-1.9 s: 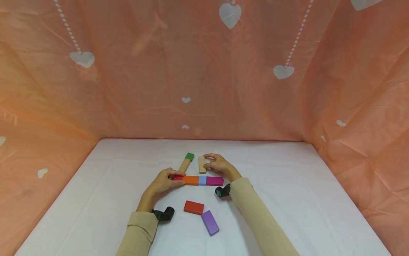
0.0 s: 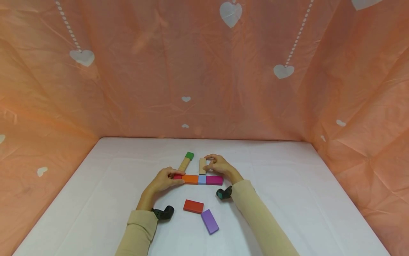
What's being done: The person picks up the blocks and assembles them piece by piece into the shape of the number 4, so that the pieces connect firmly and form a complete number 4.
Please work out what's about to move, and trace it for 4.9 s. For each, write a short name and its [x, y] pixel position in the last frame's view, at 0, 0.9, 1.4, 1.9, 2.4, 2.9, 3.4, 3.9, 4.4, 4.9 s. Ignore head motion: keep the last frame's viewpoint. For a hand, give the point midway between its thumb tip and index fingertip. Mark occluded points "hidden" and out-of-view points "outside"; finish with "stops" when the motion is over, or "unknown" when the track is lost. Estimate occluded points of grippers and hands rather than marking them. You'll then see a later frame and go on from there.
right hand: [202, 163] [202, 164] [202, 165] [202, 163] [202, 162] [201, 166] [201, 173] [197, 183] [195, 193] [194, 201]

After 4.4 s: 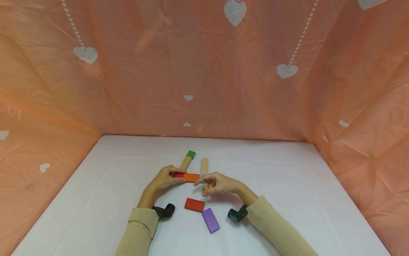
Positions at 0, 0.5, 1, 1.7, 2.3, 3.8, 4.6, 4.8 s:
red rectangular block: [195, 205] [195, 205] [195, 205] [194, 205] [195, 203] [197, 199] [201, 196] [201, 196]
right hand: [197, 192] [195, 199] [193, 202] [193, 203] [194, 202] [196, 199] [199, 197] [200, 199]

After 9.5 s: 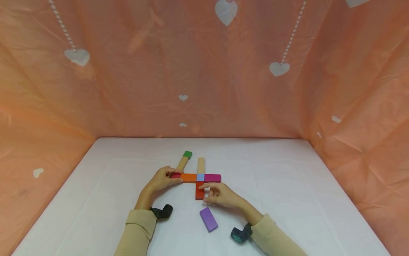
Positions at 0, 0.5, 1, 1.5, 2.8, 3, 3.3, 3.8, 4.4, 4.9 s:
purple rectangular block: [208, 220] [208, 220] [208, 220] [208, 220] [206, 220] [206, 219] [205, 218] [203, 216] [201, 214] [201, 212]
right hand: [198, 196] [205, 208] [211, 220] [210, 219] [206, 221] [206, 222] [204, 221] [203, 220] [199, 218] [199, 216]

